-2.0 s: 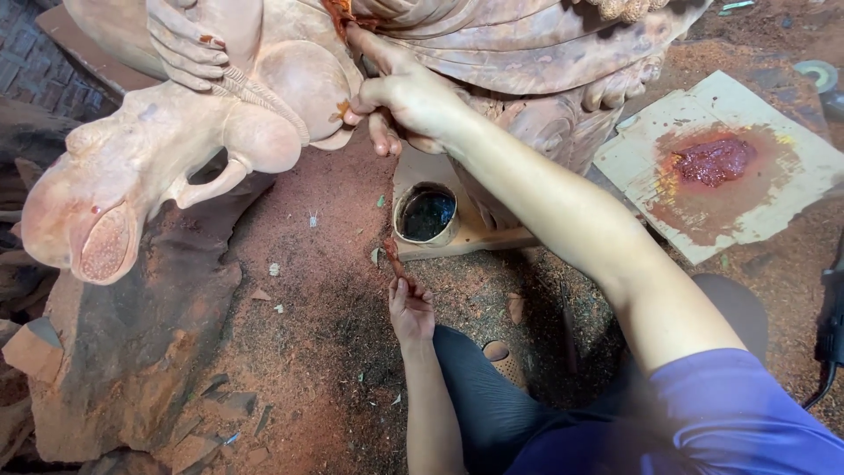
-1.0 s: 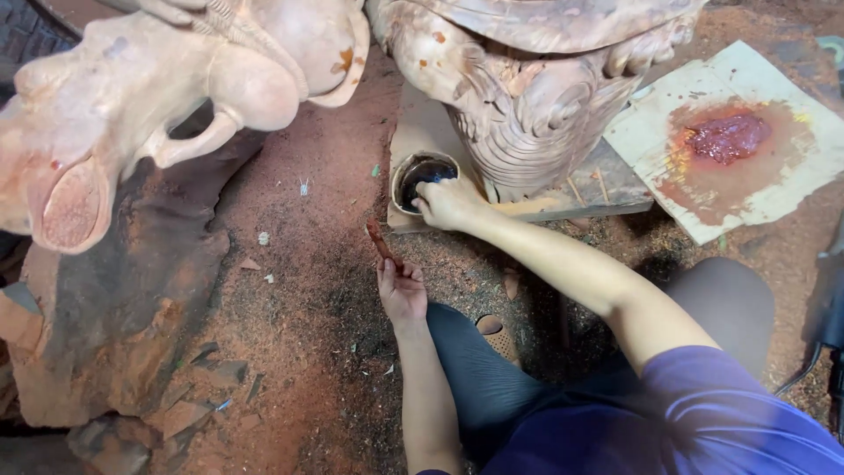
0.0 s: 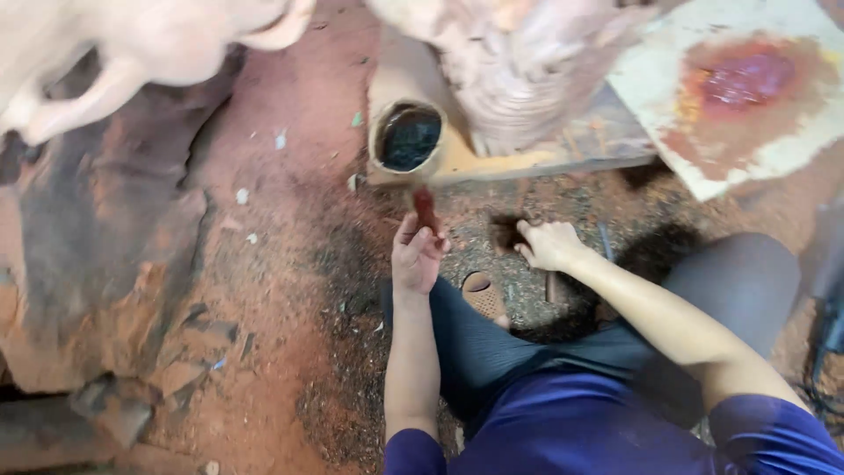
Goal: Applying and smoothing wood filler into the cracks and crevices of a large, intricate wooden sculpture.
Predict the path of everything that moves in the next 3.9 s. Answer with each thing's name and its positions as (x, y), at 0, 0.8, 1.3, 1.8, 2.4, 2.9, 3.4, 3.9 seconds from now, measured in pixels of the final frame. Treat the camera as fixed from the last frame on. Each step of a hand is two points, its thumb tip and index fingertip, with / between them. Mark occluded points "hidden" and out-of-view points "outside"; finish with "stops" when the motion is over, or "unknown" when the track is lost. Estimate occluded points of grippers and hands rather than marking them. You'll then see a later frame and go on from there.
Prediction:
small filler-coated putty spatula: (426, 214) (523, 21) (534, 14) (530, 21) (523, 41) (477, 62) (476, 72) (482, 77)
left hand: (429, 227)/(425, 214) (484, 42)/(493, 33) (508, 25)/(503, 40) (501, 40)/(500, 54) (486, 82)/(498, 78) (476, 99)/(461, 93) (472, 114)/(459, 106) (476, 117)/(465, 112)
right hand: (524, 247)/(529, 235) (555, 244)/(552, 229) (556, 232)/(554, 227) (577, 112)/(562, 30) (617, 77)/outside (595, 75)/outside (585, 81)/(563, 3) (595, 84)/outside

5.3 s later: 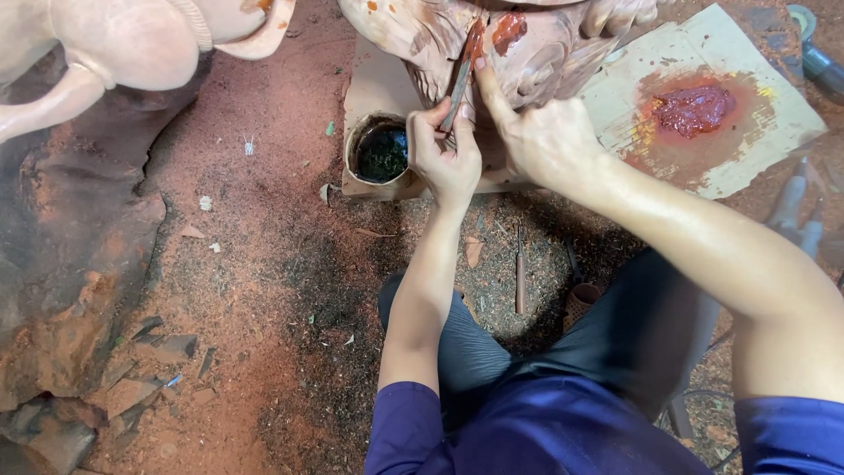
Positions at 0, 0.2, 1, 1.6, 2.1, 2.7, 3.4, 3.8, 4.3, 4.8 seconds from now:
small filler-coated putty spatula: (463, 75) (451, 67) (386, 126) (320, 219) (308, 220) (314, 221) (320, 219) (327, 221) (336, 217) (335, 212)
left hand: (464, 112)/(450, 109) (449, 107)/(435, 107) (399, 159)/(411, 145) (327, 216)/(337, 209) (320, 225)/(329, 212) (326, 228)/(330, 217) (327, 234)/(335, 218) (332, 235)/(340, 216) (340, 232)/(348, 217) (341, 228)/(348, 218)
right hand: (497, 121)/(488, 53) (512, 121)/(491, 62) (502, 121)/(487, 71) (549, 232)/(544, 228) (499, 267)/(502, 262) (490, 257)/(494, 258) (493, 45)/(477, 41) (534, 48)/(495, 30) (541, 62)/(508, 48) (540, 66)/(477, 32)

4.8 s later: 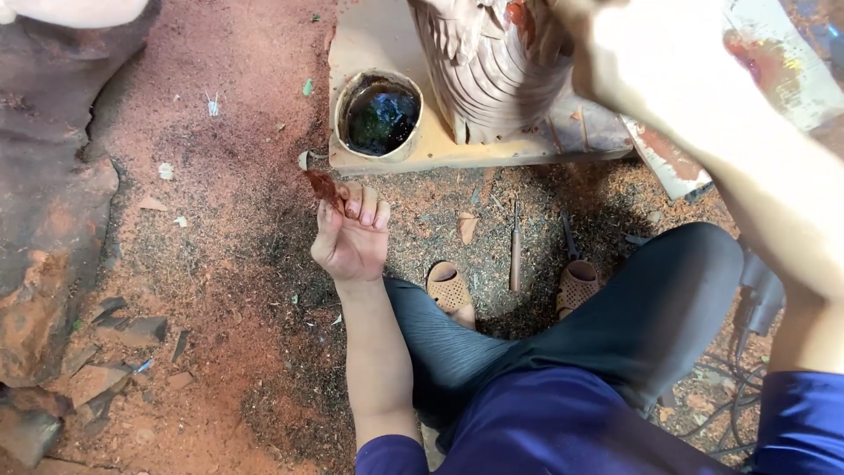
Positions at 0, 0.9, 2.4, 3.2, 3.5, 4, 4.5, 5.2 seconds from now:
small filler-coated putty spatula: (326, 190) (318, 194) (328, 208) (381, 185) (525, 130) (597, 58) (591, 72) (607, 81)
left hand: (333, 209)/(341, 197) (323, 211)/(336, 198) (320, 237)/(310, 224) (371, 217)/(364, 204) (504, 148)/(496, 136) (588, 66)/(585, 59) (575, 69)/(575, 65) (604, 77)/(597, 79)
right hand: (583, 20)/outside (544, 85)/(507, 24) (369, 124)/(360, 112) (508, 104)/(482, 41) (522, 167)/(531, 160) (534, 155)/(546, 160) (539, 156)/(549, 153) (527, 155)/(536, 157)

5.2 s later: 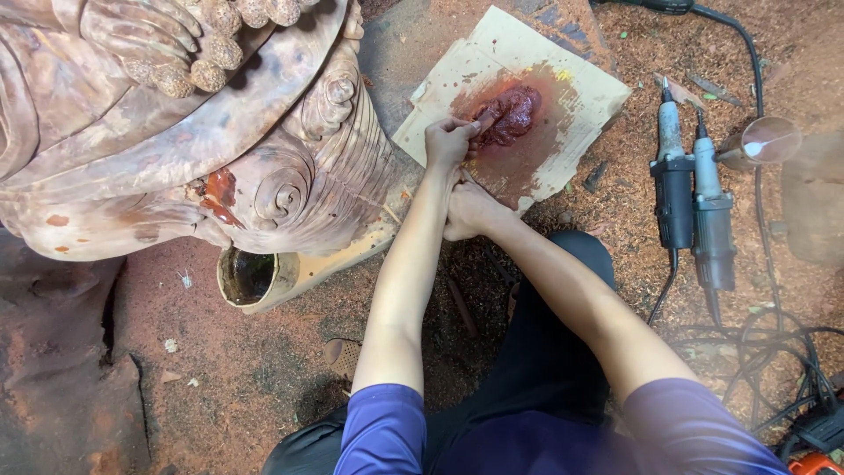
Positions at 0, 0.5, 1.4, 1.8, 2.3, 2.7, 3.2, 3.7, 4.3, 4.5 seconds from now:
small filler-coated putty spatula: (480, 125) (476, 123) (319, 217) (181, 266) (173, 272) (173, 275) (170, 275) (158, 276) (181, 274) (196, 268)
left hand: (475, 124)/(471, 128) (468, 122)/(471, 132) (308, 241)/(300, 226) (190, 283)/(178, 292) (187, 284)/(187, 296) (183, 287)/(181, 296) (176, 290)/(184, 298) (173, 293)/(174, 304) (205, 290)/(189, 301) (221, 288)/(209, 293)
right hand: (438, 225)/(452, 218) (440, 227)/(456, 219) (447, 216)/(460, 202) (388, 235)/(376, 218) (290, 230)/(212, 205) (295, 218)/(221, 186) (290, 237)/(204, 209) (298, 234)/(209, 193) (279, 236)/(203, 205) (282, 235)/(212, 208)

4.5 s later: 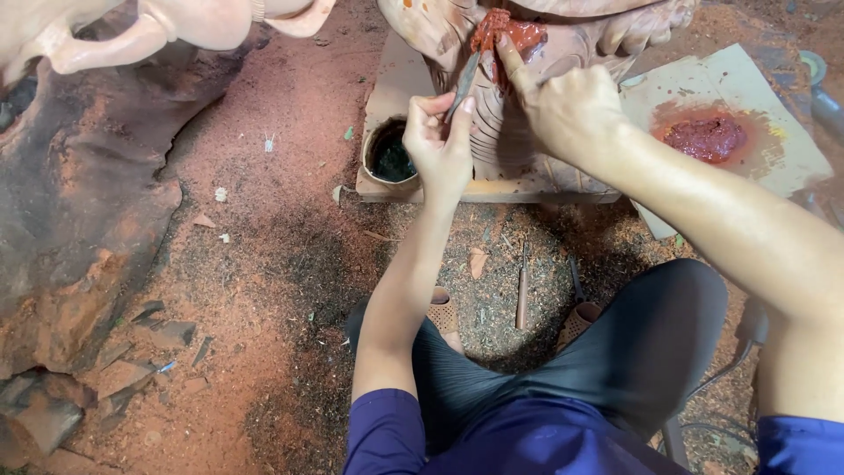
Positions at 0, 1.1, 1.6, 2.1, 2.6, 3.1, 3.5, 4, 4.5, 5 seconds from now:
small filler-coated putty spatula: (470, 73) (472, 85) (465, 84) (463, 90) (473, 71) (496, 67) (459, 78) (422, 126) (413, 138) (399, 135)
left hand: (470, 106)/(453, 105) (457, 123)/(450, 118) (449, 123)/(443, 119) (449, 124)/(444, 121) (463, 101)/(455, 97) (482, 94)/(487, 105) (454, 110)/(444, 113) (419, 174)/(407, 168) (409, 181)/(396, 175) (395, 177)/(388, 172)
right hand: (536, 98)/(510, 33) (530, 127)/(510, 33) (532, 115)/(512, 19) (531, 119)/(528, 22) (533, 127)/(524, 50) (533, 119)/(527, 29) (526, 124)/(523, 36) (527, 122)/(521, 29) (540, 112)/(511, 35) (526, 116)/(505, 27)

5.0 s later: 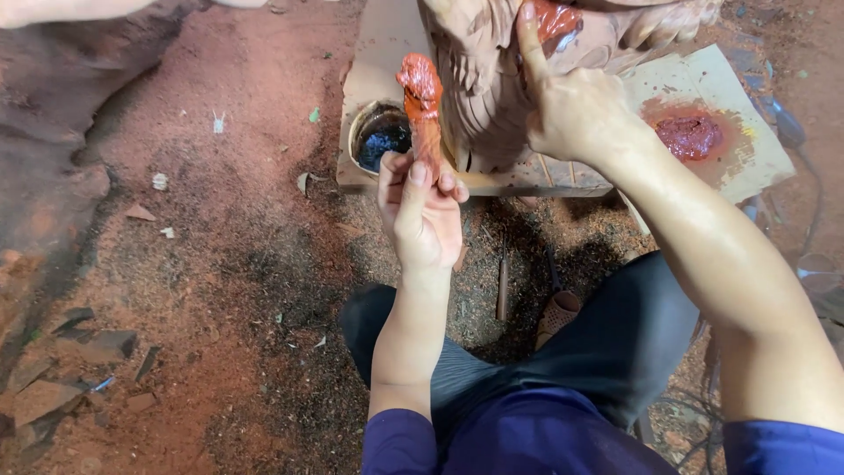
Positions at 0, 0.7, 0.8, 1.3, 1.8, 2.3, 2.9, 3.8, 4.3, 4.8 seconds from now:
small filler-coated putty spatula: (425, 124) (379, 119) (379, 120) (379, 120) (390, 125) (361, 129) (389, 138) outside (546, 22) (491, 99)
left hand: (418, 174)/(409, 166) (377, 164)/(373, 156) (380, 166)/(375, 159) (382, 165)/(377, 159) (387, 169)/(385, 162) (362, 164)/(364, 169) (387, 174)/(385, 173) (563, 17)/outside (530, 36)/(537, 9) (472, 129)/(486, 115)
right hand: (548, 108)/(536, 6) (560, 98)/(560, 31) (553, 108)/(550, 22) (548, 97)/(560, 19) (573, 112)/(576, 13) (483, 167)/(474, 111) (411, 157)/(412, 158) (644, 67)/outside (632, 76)/(600, 4) (647, 96)/(624, 3)

